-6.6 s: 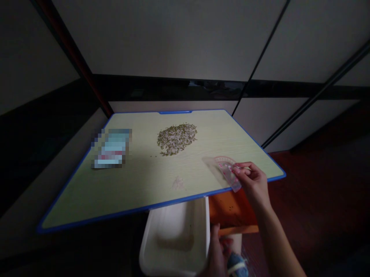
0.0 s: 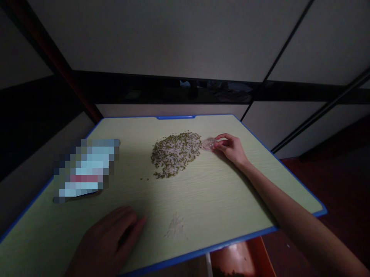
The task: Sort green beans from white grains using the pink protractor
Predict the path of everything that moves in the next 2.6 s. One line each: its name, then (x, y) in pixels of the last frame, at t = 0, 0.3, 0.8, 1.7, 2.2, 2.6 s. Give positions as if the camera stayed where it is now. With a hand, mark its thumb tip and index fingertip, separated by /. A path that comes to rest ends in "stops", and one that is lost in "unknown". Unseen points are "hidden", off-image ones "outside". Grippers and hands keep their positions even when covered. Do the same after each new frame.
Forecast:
pink transparent protractor: (210, 144) (210, 143) (209, 143) (210, 146) (210, 151) (212, 156)
right hand: (213, 144)/(216, 141) (214, 143)/(216, 139) (214, 144)/(215, 140) (212, 146)/(214, 142) (215, 151)/(216, 146) (217, 156)/(216, 151)

